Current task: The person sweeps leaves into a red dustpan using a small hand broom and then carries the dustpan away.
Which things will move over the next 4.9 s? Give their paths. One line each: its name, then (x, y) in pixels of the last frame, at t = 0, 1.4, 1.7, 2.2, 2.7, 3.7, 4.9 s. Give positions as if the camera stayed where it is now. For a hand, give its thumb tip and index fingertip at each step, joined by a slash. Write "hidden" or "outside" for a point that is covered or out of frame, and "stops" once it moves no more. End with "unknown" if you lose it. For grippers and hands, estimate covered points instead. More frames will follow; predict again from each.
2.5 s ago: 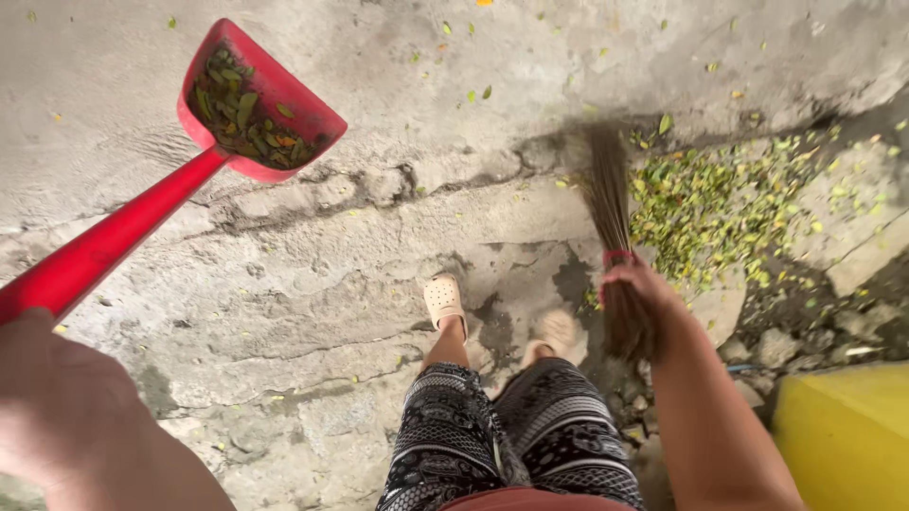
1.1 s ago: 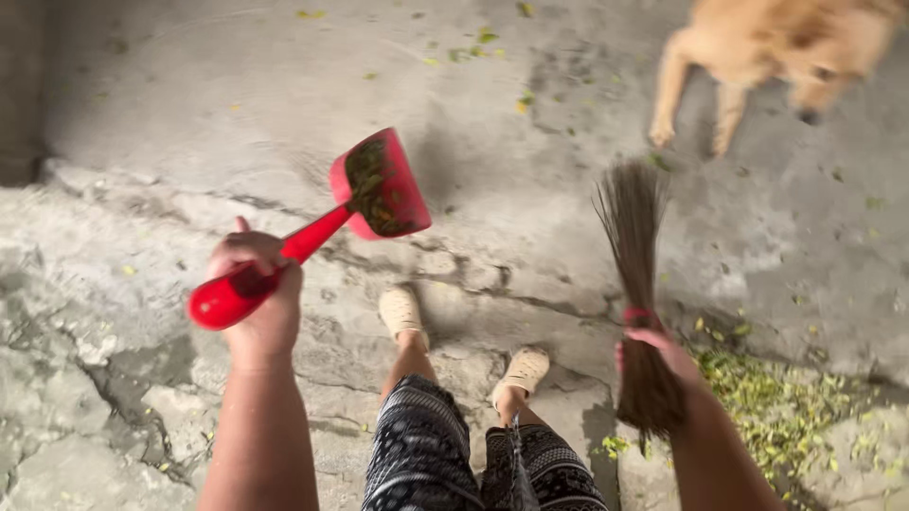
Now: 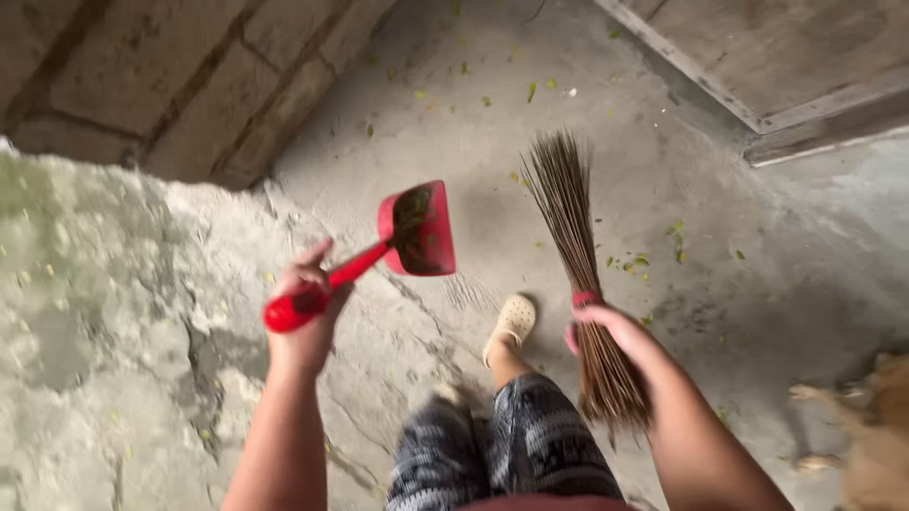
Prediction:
red long-handled dustpan: (395, 241) (255, 126) (281, 87) (328, 26) outside outside outside
brown stick hand broom: (585, 287) (371, 153) (515, 189) (495, 134) (449, 53) (568, 116) (483, 104)
left hand: (345, 289)/(324, 292) (206, 185)/(180, 180) (232, 143)/(208, 136) (272, 72)/(247, 54) (322, 11)/outside outside (302, 14)/outside
right hand: (574, 314)/(570, 332) (382, 173)/(385, 183) (499, 201)/(495, 208) (500, 149)/(494, 153) (449, 75)/(450, 84) (545, 115)/(548, 121) (469, 116)/(482, 119)

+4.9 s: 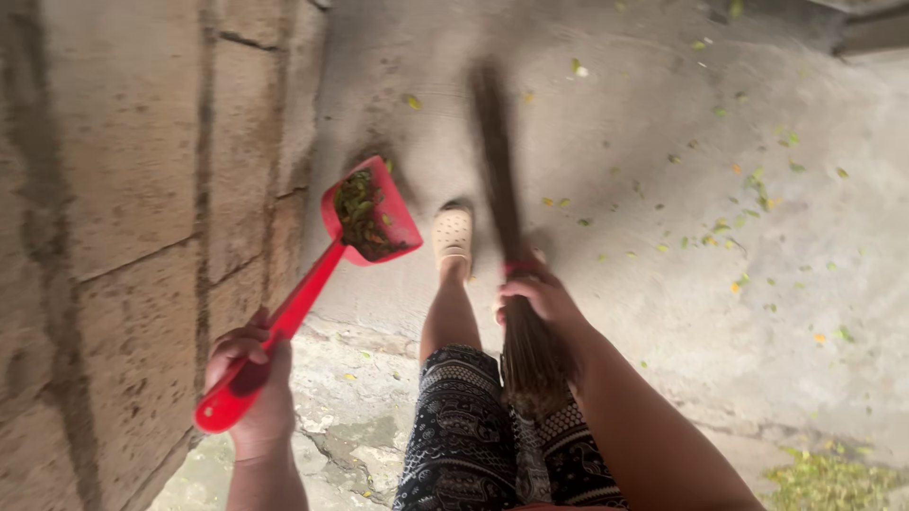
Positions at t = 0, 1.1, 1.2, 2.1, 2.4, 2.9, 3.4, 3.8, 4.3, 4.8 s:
red long-handled dustpan: (347, 237) (551, 199) (560, 196) (512, 97) (551, 65) (653, 65) (721, 113) (762, 84) (870, 96) outside
brown stick hand broom: (513, 248) (652, 336) (614, 318) (593, 122) (763, 236) (783, 149) (733, 218) (667, 307) (828, 343) (834, 391)
left hand: (287, 336)/(263, 353) (463, 262)/(455, 264) (473, 256)/(467, 258) (419, 188)/(405, 183) (459, 149)/(449, 141) (563, 129)/(564, 122) (626, 161)/(638, 152) (649, 128)/(663, 113) (776, 128)/(812, 113) outside
right hand: (509, 288)/(516, 257) (655, 380)/(648, 356) (638, 358)/(632, 328) (579, 159)/(573, 148) (737, 243)/(734, 235) (773, 162)/(765, 158) (746, 248)/(727, 235) (665, 338)/(662, 319) (793, 358)/(796, 344) (812, 408)/(803, 394)

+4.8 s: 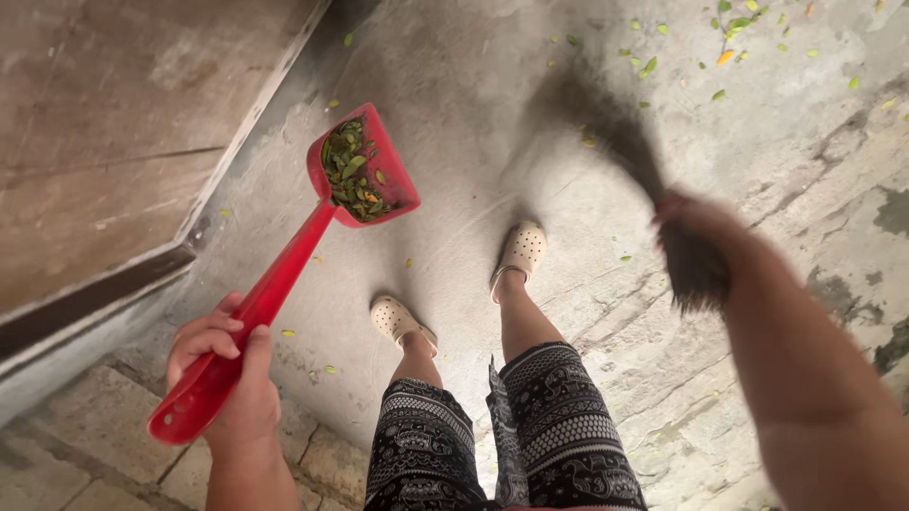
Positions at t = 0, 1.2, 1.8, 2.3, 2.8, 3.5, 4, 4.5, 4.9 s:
red long-handled dustpan: (332, 202) outside outside outside outside outside outside outside outside
brown stick hand broom: (658, 192) (804, 166) (825, 43) (723, 137) (750, 125) (784, 12) outside outside (658, 28)
left hand: (263, 331)/(232, 354) (499, 51)/(486, 35) outside outside outside (408, 90)/(389, 83) (400, 99)/(383, 97) (416, 97)/(401, 96) (424, 89)/(411, 89)
right hand: (651, 231)/(645, 218) (778, 190)/(783, 169) (830, 50)/(811, 60) (766, 158)/(731, 130) (794, 152)/(761, 118) (757, 62)/(754, 41) (735, 24)/(726, 10) outside (697, 43)/(677, 43)

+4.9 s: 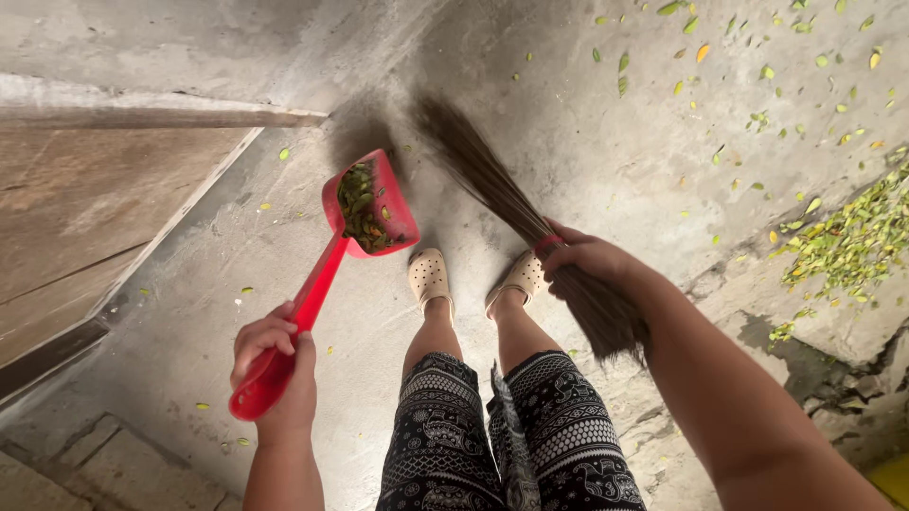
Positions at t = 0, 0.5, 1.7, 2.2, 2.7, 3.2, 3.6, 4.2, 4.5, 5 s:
red long-handled dustpan: (348, 231) (394, 205) outside outside outside outside outside outside outside outside
brown stick hand broom: (537, 233) (586, 243) (843, 87) (892, 4) outside outside (833, 85) (855, 275) outside (899, 187)
left hand: (306, 334)/(287, 350) (349, 308)/(330, 319) (683, 44)/(701, 24) outside outside outside outside outside outside outside
right hand: (561, 257)/(553, 244) (604, 291)/(602, 244) (843, 116)/(825, 89) (877, 29)/(856, 19) outside outside (833, 113)/(814, 114) (868, 246)/(819, 260) outside outside/(872, 182)

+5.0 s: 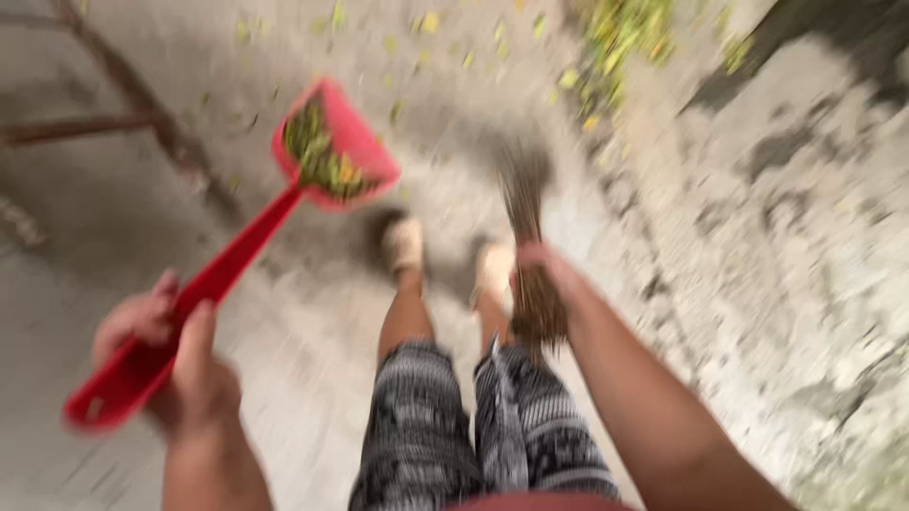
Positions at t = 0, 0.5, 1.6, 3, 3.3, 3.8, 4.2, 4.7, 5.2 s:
red long-handled dustpan: (304, 183) (229, 96) outside outside outside outside outside outside outside
brown stick hand broom: (530, 244) (456, 311) (643, 235) (651, 84) (719, 9) (747, 51) (842, 106) outside outside
left hand: (203, 313)/(157, 332) (70, 234)/outside (317, 75)/(264, 51) outside outside outside outside outside outside
right hand: (523, 259)/(521, 249) (449, 288)/(443, 297) (616, 240)/(631, 224) (642, 84)/(633, 96) (731, 25)/(710, 26) (726, 57)/(717, 73) (831, 111)/(807, 119) (880, 9)/(843, 4) outside/(906, 123)

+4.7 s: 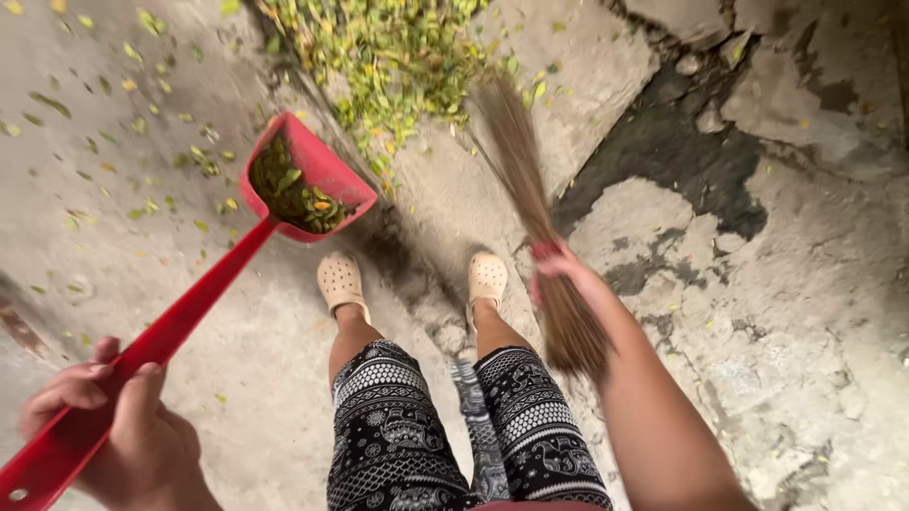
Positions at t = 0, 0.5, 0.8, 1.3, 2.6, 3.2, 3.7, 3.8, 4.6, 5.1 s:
red long-handled dustpan: (276, 216) (293, 143) (323, 83) (252, 19) (247, 261) (295, 353) (308, 347) (306, 329) (292, 324) (319, 365)
brown stick hand broom: (543, 238) (669, 298) (561, 168) (626, 112) (548, 159) (531, 224) (566, 102) (565, 90) (466, 9) (343, 66)
left hand: (149, 369)/(78, 392) (154, 323)/(71, 349) (206, 223)/(152, 233) (190, 168)/(151, 179) (321, 422)/(289, 475) (387, 486)/outside (400, 476)/outside (397, 460)/(378, 508) (375, 443)/(358, 496) (388, 429)/(384, 461)
right hand: (541, 265)/(535, 240) (658, 320)/(646, 328) (540, 182)/(541, 183) (600, 141)/(604, 139) (607, 146)/(565, 153) (570, 204)/(550, 205) (617, 82)/(564, 83) (613, 70)/(562, 78) (526, 17)/outside (385, 77)/(365, 65)

